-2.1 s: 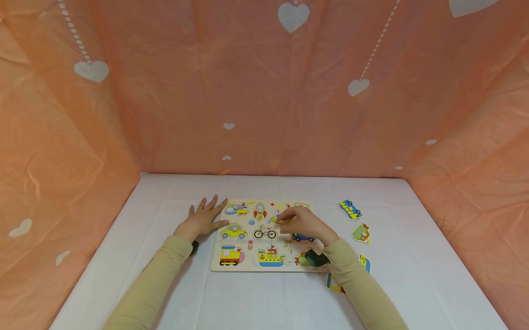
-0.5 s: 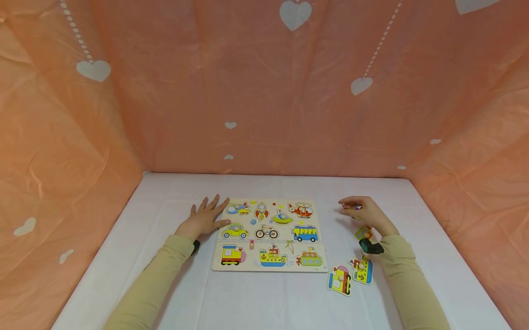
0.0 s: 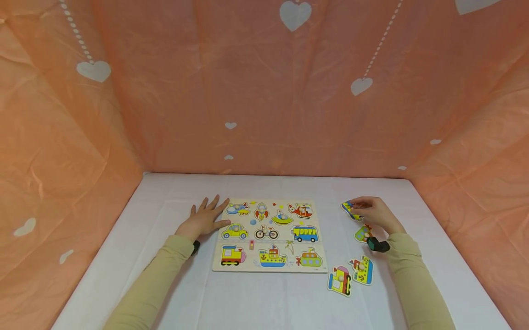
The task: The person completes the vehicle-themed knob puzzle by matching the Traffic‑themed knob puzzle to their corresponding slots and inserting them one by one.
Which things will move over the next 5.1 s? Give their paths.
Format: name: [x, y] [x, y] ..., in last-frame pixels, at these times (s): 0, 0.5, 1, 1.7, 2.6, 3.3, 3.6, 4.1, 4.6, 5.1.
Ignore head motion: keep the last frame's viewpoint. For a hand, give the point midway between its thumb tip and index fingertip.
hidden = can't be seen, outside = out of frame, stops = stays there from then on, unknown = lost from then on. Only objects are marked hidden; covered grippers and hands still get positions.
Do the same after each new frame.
blue and yellow bus puzzle piece: [352, 210] [352, 210] [352, 211] [349, 214] [345, 216] [342, 217] [339, 219] [333, 225] [324, 228] [317, 231]
right hand: [348, 208] [350, 209] [349, 210] [346, 215] [345, 215] [340, 217] [337, 219] [331, 224] [322, 228] [314, 230]

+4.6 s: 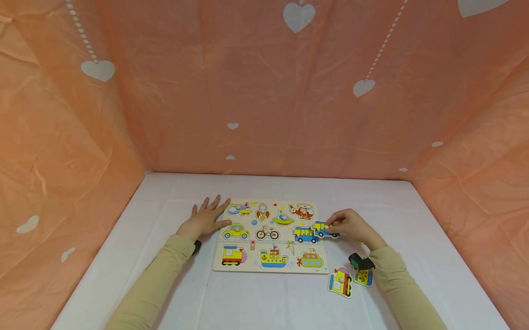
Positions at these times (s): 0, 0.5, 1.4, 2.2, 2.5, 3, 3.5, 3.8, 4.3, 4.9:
blue and yellow bus puzzle piece: [325, 229] [317, 232] [307, 234] stops
right hand: [323, 229] [314, 231] [305, 233] [303, 235] [302, 235] [302, 235] [306, 232] [315, 228] [327, 231] [335, 249]

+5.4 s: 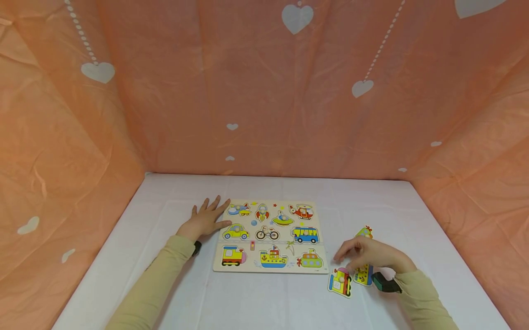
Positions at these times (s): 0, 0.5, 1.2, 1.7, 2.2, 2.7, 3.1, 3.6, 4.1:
yellow and red train puzzle piece: [340, 282] [340, 282] [340, 283] [339, 283] [338, 282] [339, 280] [336, 275] [321, 258] [303, 251]
right hand: [337, 266] [339, 275] [338, 279] [337, 281] [337, 280] [338, 278] [335, 273] [319, 257] [301, 250]

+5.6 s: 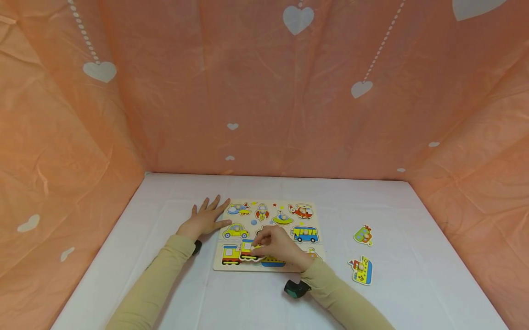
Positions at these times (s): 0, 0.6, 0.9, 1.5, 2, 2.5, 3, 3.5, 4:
yellow and red train puzzle piece: [251, 250] [237, 253] [234, 254] stops
right hand: [248, 250] [235, 253] [233, 253] [230, 254] [228, 254] [229, 255] [238, 252] [257, 245] [291, 242]

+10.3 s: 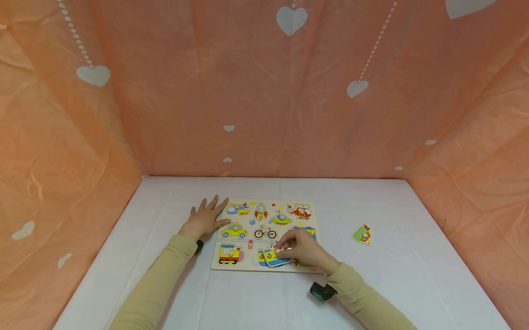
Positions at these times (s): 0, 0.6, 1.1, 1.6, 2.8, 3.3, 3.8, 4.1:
right hand: [272, 254] [269, 256] [267, 256] [266, 257] [267, 256] [278, 248] [292, 241] [306, 233]

